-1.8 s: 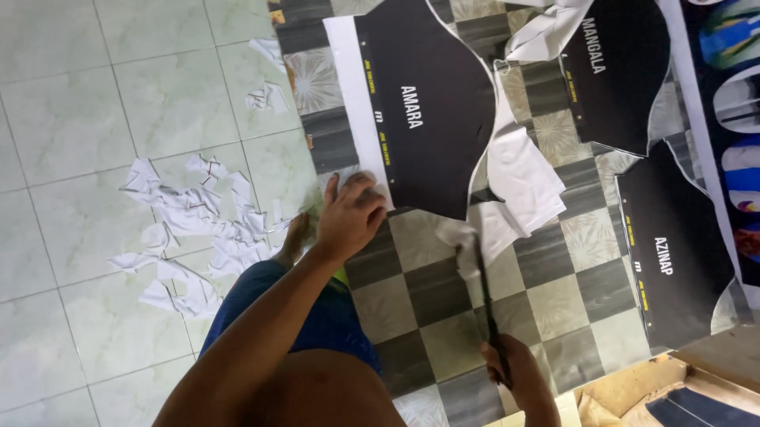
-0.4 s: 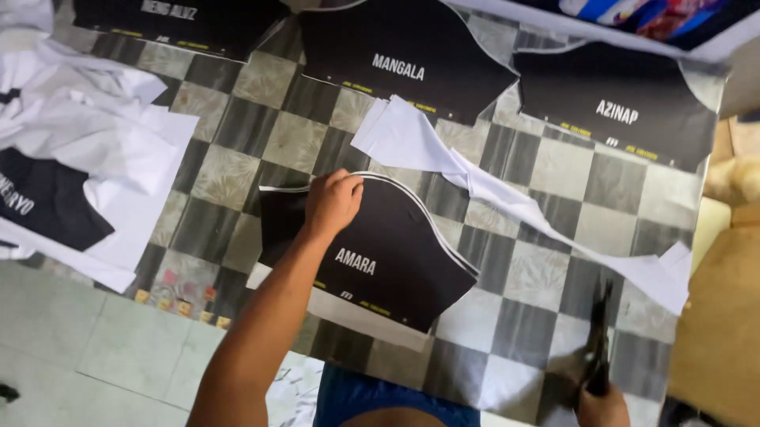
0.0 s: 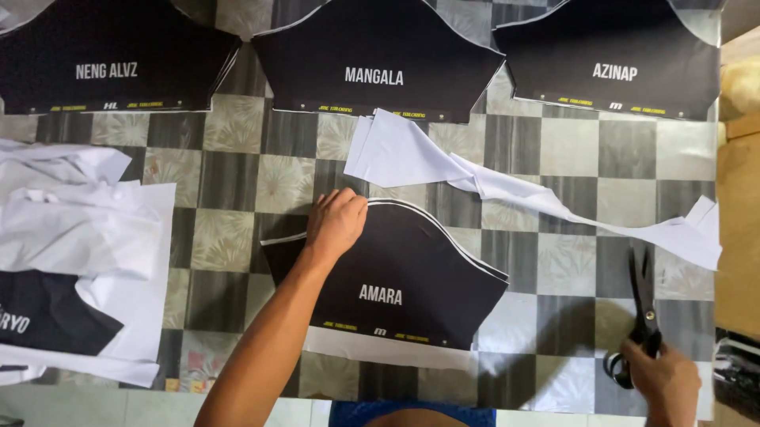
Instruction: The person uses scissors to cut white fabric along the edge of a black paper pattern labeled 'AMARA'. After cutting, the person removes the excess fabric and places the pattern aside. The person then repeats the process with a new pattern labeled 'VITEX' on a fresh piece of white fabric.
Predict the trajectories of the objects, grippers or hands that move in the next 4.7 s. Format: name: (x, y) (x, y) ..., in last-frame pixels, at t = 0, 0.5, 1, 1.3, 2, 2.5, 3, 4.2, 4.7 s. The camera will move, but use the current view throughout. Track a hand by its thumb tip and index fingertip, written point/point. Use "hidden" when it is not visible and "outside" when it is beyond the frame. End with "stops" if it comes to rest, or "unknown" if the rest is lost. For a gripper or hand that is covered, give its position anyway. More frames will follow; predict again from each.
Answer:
left hand: (364, 205)/(358, 212) (365, 205)/(357, 209) (369, 202)/(359, 208) (367, 209)/(367, 205) (366, 207)/(367, 207) (365, 203)/(364, 205) (363, 200)/(362, 202) (259, 247)/(258, 245) (260, 246)/(258, 245)
right hand: (622, 341)/(638, 351) (498, 283)/(504, 276) (497, 281)/(503, 277) (464, 251)/(468, 247) (434, 231)/(440, 226) (436, 228)/(441, 225) (434, 226)/(441, 222) (509, 282)/(515, 278) (508, 283)/(514, 279)

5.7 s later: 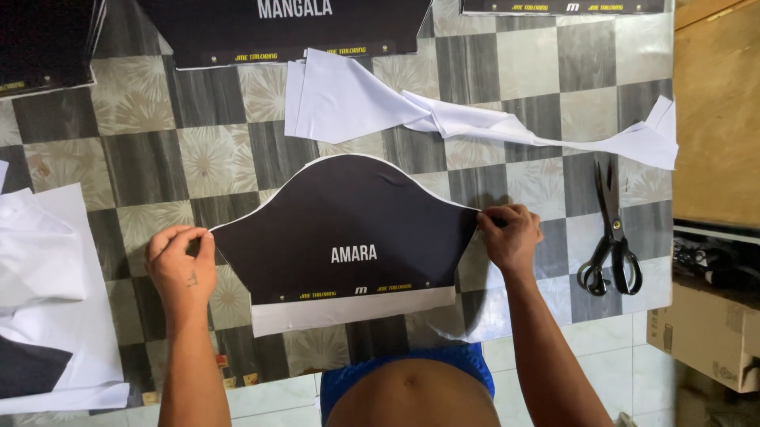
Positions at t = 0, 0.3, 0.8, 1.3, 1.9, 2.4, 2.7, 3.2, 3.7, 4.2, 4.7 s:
black tailor scissors: (613, 234) (613, 234) (613, 234) (613, 234) (613, 234) (613, 234) (613, 234) (615, 229) (621, 225) (596, 230) (529, 288)
left hand: (206, 235)/(203, 232) (204, 234)/(202, 234) (204, 237)/(205, 237) (206, 242)/(207, 239) (203, 241)/(204, 242) (204, 239)/(203, 235) (215, 278)/(203, 270) (331, 328)/(307, 328) (464, 304)/(449, 305) (456, 300)/(442, 304) (452, 305)/(429, 308)
right hand: (477, 217)/(485, 215) (479, 216)/(486, 214) (486, 214)/(492, 210) (484, 216)/(491, 211) (485, 215)/(494, 211) (482, 214)/(493, 211) (531, 221)/(536, 214) (618, 264)/(639, 248) (656, 255)/(657, 233) (646, 250)/(626, 233) (564, 302)/(561, 289)

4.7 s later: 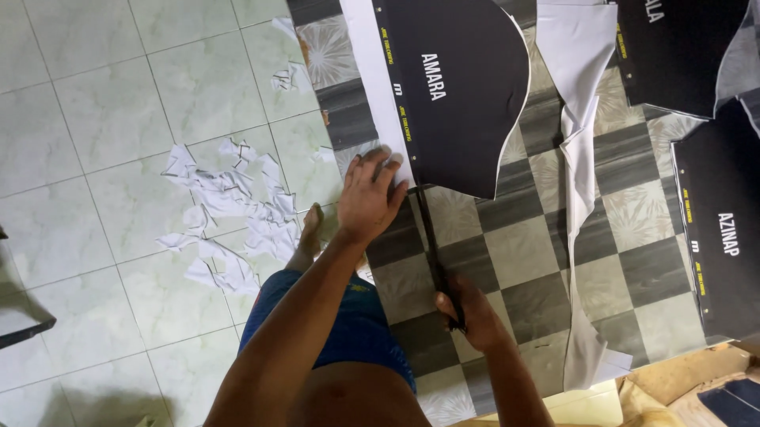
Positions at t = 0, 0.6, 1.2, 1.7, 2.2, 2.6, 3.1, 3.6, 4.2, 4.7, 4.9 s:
black tailor scissors: (436, 261) (431, 254) (427, 239) (422, 228) (418, 204) (412, 188) (408, 169) (408, 155) (403, 132) (400, 112) (396, 100)
left hand: (406, 183)/(398, 159) (411, 193)/(407, 176) stops
right hand: (437, 293)/(440, 297) (421, 280)/(442, 289) (421, 260)/(432, 283) (419, 250)/(430, 268) (413, 229)/(425, 245) (409, 210)/(422, 232) (404, 191)/(422, 214) (403, 179)/(419, 201) (395, 159)/(413, 184) (393, 139)/(410, 161) (392, 121)/(408, 146)

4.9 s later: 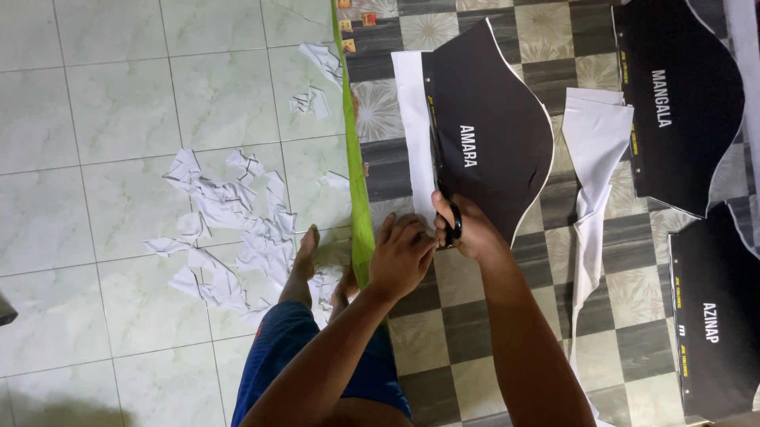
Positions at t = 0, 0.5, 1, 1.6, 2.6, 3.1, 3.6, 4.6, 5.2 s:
black tailor scissors: (441, 177) (441, 157) (439, 146) (437, 127) (434, 151) (529, 330) (491, 381) (475, 384) (475, 384)
black AMARA sleeve piece: (484, 145) (484, 145) (484, 145) (484, 145) (484, 145) (484, 145) (467, 159) (455, 158) (443, 150)
long white fabric offcut: (589, 237) (589, 237) (589, 237) (589, 237) (589, 237) (589, 237) (589, 237) (589, 237) (543, 377)
straight white fabric strip: (417, 148) (417, 149) (418, 150) (419, 147) (396, 171) hidden hidden hidden hidden
left hand: (435, 246)/(433, 243) (434, 246)/(433, 245) (434, 247)/(433, 245) (435, 246)/(432, 245) (362, 262)/(355, 271) (251, 272)/(241, 273) (430, 79)/(432, 48) (411, 80)/(407, 73) (403, 75)/(405, 60)
right hand: (431, 191)/(439, 212) (430, 175)/(440, 196) (426, 162)/(439, 181) (423, 141)/(439, 162) (426, 164)/(446, 210) (501, 355)/(504, 367) (471, 391)/(456, 392) (334, 417)/(324, 423) outside

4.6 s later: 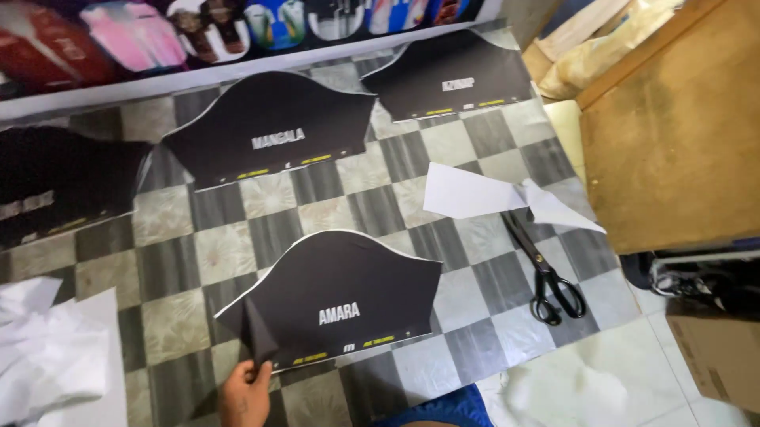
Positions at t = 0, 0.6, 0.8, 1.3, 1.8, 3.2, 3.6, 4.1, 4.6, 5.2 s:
black AMARA sleeve piece: (335, 297) (327, 303) (326, 304) (332, 303) (336, 299) (473, 71) (446, 63) (446, 80) stops
long white fabric offcut: (505, 198) (518, 214) (570, 249) hidden hidden hidden hidden hidden hidden hidden
left hand: (268, 362)/(261, 364) (261, 365)/(244, 363) (259, 366)/(246, 367) (263, 367)/(254, 375) (261, 361)/(257, 367) (387, 53)/(380, 64) (385, 96)/(383, 102) (394, 120)/(385, 120) (396, 255)/(384, 234) (79, 405)/(69, 403)
right hand: (595, 394)/(600, 398) (576, 242)/(576, 241) (622, 299)/(621, 305) (494, 424)/outside (421, 325)/(430, 308) (579, 32)/(583, 31) (524, 74)/(528, 71) (518, 99)/(521, 94) (546, 193)/(547, 185) (403, 262)/(407, 258)

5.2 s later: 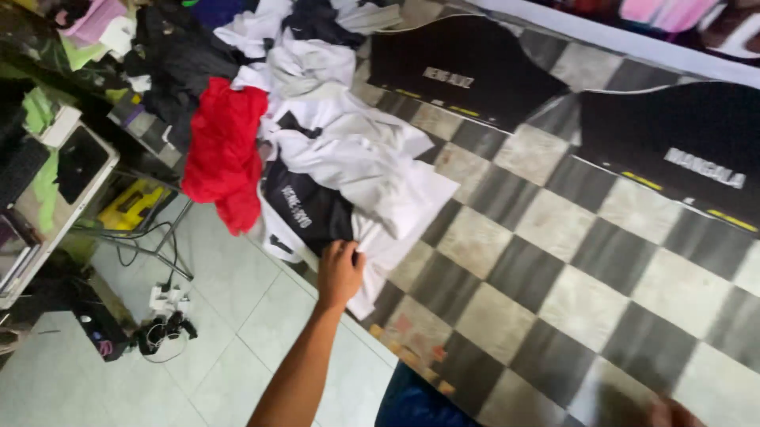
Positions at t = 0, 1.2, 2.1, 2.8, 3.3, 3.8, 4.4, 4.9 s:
white fabric with black VITEX sleeve print: (374, 178) (335, 237) (326, 239) (470, 295) (662, 393) (677, 412) (710, 342) (625, 317)
left hand: (361, 254)/(357, 248) (314, 283)/(312, 283) (305, 272)/(316, 272) (246, 199)/(258, 183) (472, 240)/(465, 239) (561, 287)/(561, 278) (461, 222)/(454, 216) (459, 283)/(457, 273)
right hand: (652, 389)/(656, 388) (341, 341)/(339, 337) (338, 301)/(335, 299) unknown

